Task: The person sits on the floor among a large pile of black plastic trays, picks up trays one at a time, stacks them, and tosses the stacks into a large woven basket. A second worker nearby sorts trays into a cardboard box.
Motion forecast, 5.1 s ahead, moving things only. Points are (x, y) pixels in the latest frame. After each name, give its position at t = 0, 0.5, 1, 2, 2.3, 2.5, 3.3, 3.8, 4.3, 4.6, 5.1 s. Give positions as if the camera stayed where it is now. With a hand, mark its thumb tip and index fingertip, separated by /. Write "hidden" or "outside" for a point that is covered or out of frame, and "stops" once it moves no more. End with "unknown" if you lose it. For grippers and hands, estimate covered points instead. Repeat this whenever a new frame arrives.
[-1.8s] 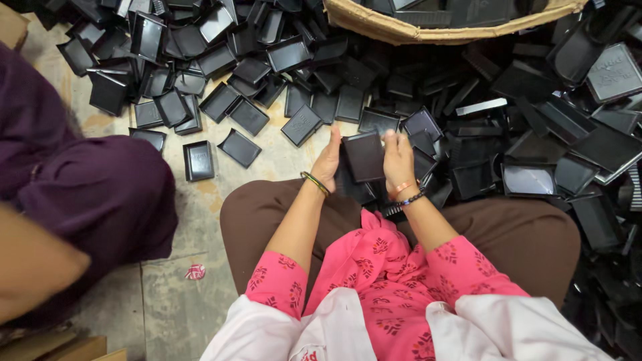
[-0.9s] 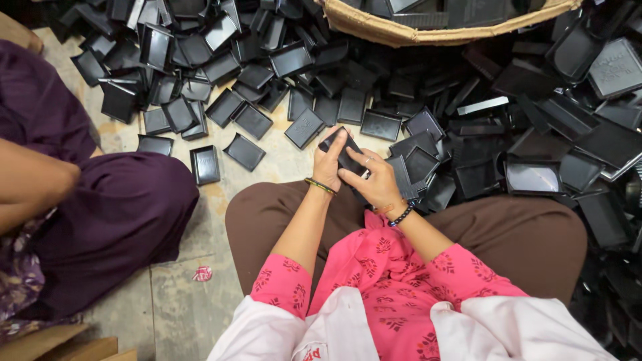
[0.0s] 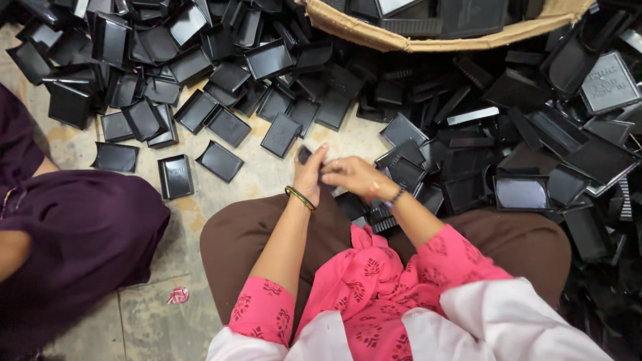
black plastic tray: (313, 162) (324, 180) (338, 183) (355, 102) hidden hidden hidden hidden hidden hidden hidden
black plastic tray lid: (402, 132) (362, 127) (350, 150) (356, 101) hidden hidden hidden hidden hidden hidden hidden
black plastic tray: (303, 115) (303, 115) (303, 115) (303, 115) (307, 112) (312, 132) (319, 165) (321, 173) hidden hidden hidden
ribbed black tray lid: (333, 109) (333, 109) (333, 109) (333, 109) (333, 109) (333, 109) (323, 145) (325, 169) hidden hidden hidden
black plastic tray: hidden hidden hidden hidden hidden hidden hidden (309, 90) (309, 90) (311, 87) (309, 166)
ribbed black tray lid: hidden hidden hidden hidden hidden hidden hidden (333, 112) (333, 112) (333, 118) (332, 125)
left hand: (319, 150)/(307, 144) (316, 144)/(320, 152) (342, 145)/(346, 146) (303, 134)/(310, 125) (265, 142)/(273, 140) (284, 142)/(299, 147) (289, 131)/(315, 140) (290, 131)/(317, 144) (256, 139)/(277, 137) (275, 133)/(297, 141) (296, 144)/(291, 138)
right hand: (332, 168)/(328, 164) (353, 139)/(355, 138) (352, 171)/(367, 136) (396, 113)/(393, 116) (302, 136)/(304, 122) (312, 152)/(316, 149) (334, 162)/(333, 141) (330, 199)/(344, 177) (328, 104)/(333, 92) (303, 102)/(302, 93) (329, 134)/(329, 127)

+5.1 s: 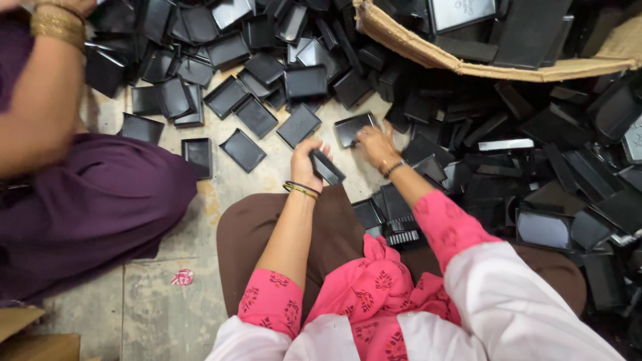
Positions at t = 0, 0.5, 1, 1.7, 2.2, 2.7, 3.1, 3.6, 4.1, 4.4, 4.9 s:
black plastic tray: (326, 167) (348, 183) (336, 168) (354, 169) (347, 180) hidden hidden hidden hidden hidden hidden
ribbed black tray lid: (355, 129) (362, 148) (342, 165) (361, 162) (351, 177) hidden hidden hidden hidden hidden hidden
black plastic tray: hidden (423, 149) (423, 149) (423, 149) (423, 149) (423, 149) (392, 151) (348, 184) (349, 174) (340, 176) hidden
ribbed black tray lid: hidden hidden hidden hidden hidden hidden hidden (387, 129) (362, 150) (346, 171) (478, 56)
left hand: (317, 143)/(312, 136) (347, 135)/(360, 140) (308, 130)/(345, 136) (331, 129)/(361, 137) (320, 131)/(349, 148) (301, 124)/(328, 128) (357, 142)/(357, 139) (347, 140)/(352, 145) (327, 129)/(360, 137) (310, 129)/(348, 136) (289, 124)/(317, 126)
right hand: (351, 138)/(352, 132) (361, 174)/(380, 144) (344, 205)/(357, 168) (362, 179)/(369, 153) (347, 207)/(361, 170) (440, 103)/(434, 107) (402, 149)/(405, 149) (380, 134)/(383, 129) (358, 171)/(368, 143) (348, 199)/(359, 169) (395, 131)/(390, 128)

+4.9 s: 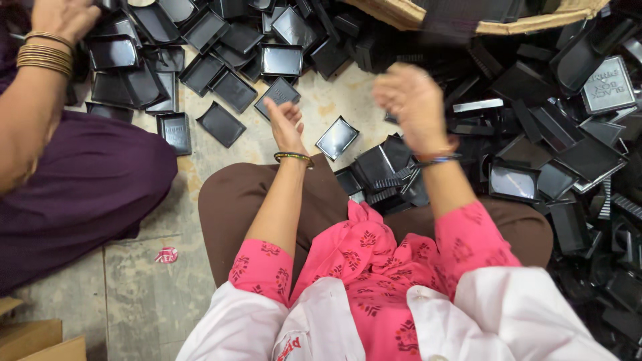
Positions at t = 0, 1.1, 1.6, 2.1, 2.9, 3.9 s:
black plastic tray: (337, 137) (320, 138) (317, 143) (425, 16) hidden hidden
ribbed black tray lid: hidden (345, 109) (322, 140) (431, 13) hidden hidden
black plastic tray: hidden hidden (330, 104) (330, 104) (307, 127) (326, 124)
black plastic tray lid: hidden hidden (363, 131) (363, 131) (352, 134) (330, 120)
left hand: (268, 99)/(296, 101) (292, 105)/(317, 114) (289, 104)/(321, 117) (273, 99)/(299, 105) (279, 91)/(301, 93) (319, 110)/(326, 96)
right hand: (374, 98)/(369, 96) (338, 121)/(349, 97) (329, 168)/(335, 139) (366, 88)/(361, 79) (352, 147)/(344, 118) (354, 124)/(357, 115)

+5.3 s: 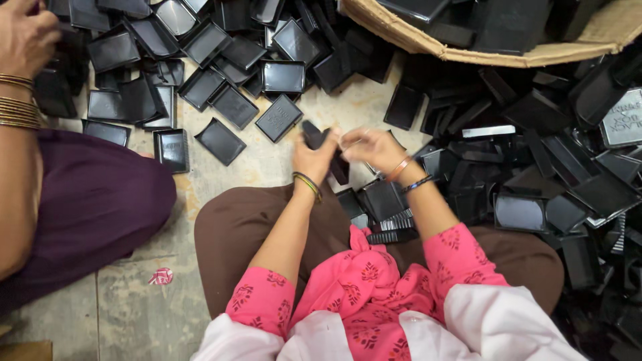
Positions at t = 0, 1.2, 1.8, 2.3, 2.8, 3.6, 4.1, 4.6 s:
black plastic tray: (323, 148) (336, 164) hidden hidden hidden hidden hidden hidden
black plastic tray lid: (403, 106) (346, 153) (430, 42) hidden hidden hidden hidden hidden
black plastic tray: hidden hidden (317, 173) (324, 146) (322, 171) (335, 158) (327, 147) hidden
black plastic tray lid: hidden (389, 125) (389, 125) (389, 125) (348, 140) (343, 151) (330, 144) hidden
left hand: (339, 136)/(308, 126) (303, 117)/(337, 112) (266, 110)/(275, 93) (322, 122)/(300, 113) (326, 128)/(332, 132) (317, 117)/(339, 114) (329, 132)/(329, 108) (219, 124)/(227, 117)
right hand: (347, 151)/(347, 136) (343, 176)/(355, 151) (382, 107)/(375, 96) (336, 156)/(334, 142) (363, 139)/(355, 140) (334, 164)/(348, 134) (346, 159)/(349, 138) (312, 94)/(304, 61)

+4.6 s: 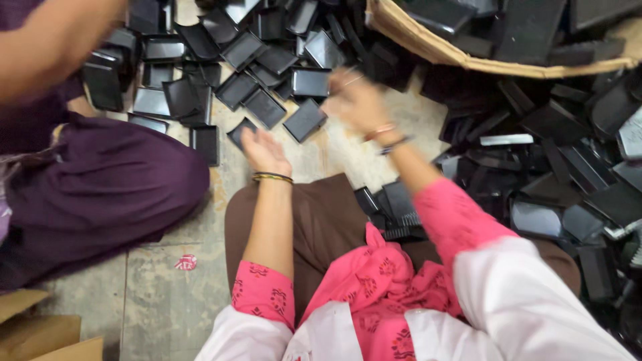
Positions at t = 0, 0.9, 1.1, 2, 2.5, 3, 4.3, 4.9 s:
glossy black plastic tray: (311, 82) (267, 112) (290, 118) (354, 159) (350, 152) hidden hidden hidden
embossed black tray lid: (305, 119) (329, 146) (333, 151) (365, 154) (354, 150) hidden hidden hidden
black plastic tray: hidden hidden hidden hidden hidden hidden (365, 158) (360, 184)
black plastic tray lid: hidden hidden hidden hidden hidden hidden (389, 180) (368, 181)
left hand: (247, 124)/(254, 119) (288, 129)/(280, 104) (281, 116)/(291, 100) (327, 129)/(351, 125) (352, 138)/(347, 124) (317, 118)/(328, 117) (366, 158)/(373, 147) (332, 144)/(359, 151)
right hand: (338, 98)/(332, 67) (292, 124)/(287, 95) (337, 159)/(334, 144) (363, 170)/(375, 141) (359, 169)/(363, 147) (484, 120)/(487, 108) (377, 193)/(397, 169) (367, 217)/(379, 186)

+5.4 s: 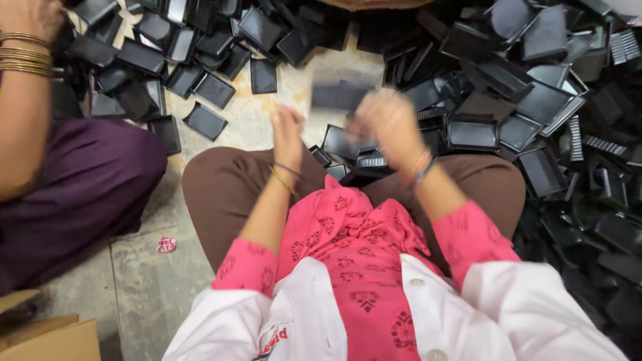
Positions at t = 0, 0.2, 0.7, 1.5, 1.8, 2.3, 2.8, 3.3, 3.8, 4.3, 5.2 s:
black plastic tray: (341, 142) (341, 142) (296, 134) (309, 139) (305, 146) (347, 32) hidden hidden hidden hidden hidden
ribbed black tray lid: hidden hidden (352, 149) (320, 136) (313, 145) (356, 31) hidden hidden hidden hidden hidden
black plastic tray: hidden hidden hidden hidden (351, 146) (351, 146) (317, 143) (321, 149) (309, 139) (311, 129) hidden
black plastic tray lid: (355, 95) (355, 95) (355, 95) (355, 95) (355, 95) (355, 95) (355, 95) (336, 126) (319, 133) (314, 126) hidden
black plastic tray: hidden hidden hidden hidden hidden hidden hidden hidden (387, 148) (387, 148) (318, 133)
left hand: (280, 109)/(291, 114) (262, 104)/(276, 111) (297, 102)/(291, 100) (285, 115)/(311, 115) (277, 120)/(310, 128) (265, 101)/(284, 99) (321, 112)/(306, 114) (313, 109)/(324, 115) (274, 106)/(312, 105) (316, 121)/(318, 106) (322, 113)/(308, 98)
right hand: (353, 119)/(361, 124) (347, 120)/(362, 112) (337, 133)/(352, 109) (323, 153)/(327, 135) (319, 174)/(323, 143) (358, 86)/(364, 95) (321, 147)/(324, 144) (342, 106)/(333, 104) (319, 149)/(327, 121) (333, 142)/(326, 137) (337, 121)/(338, 118)

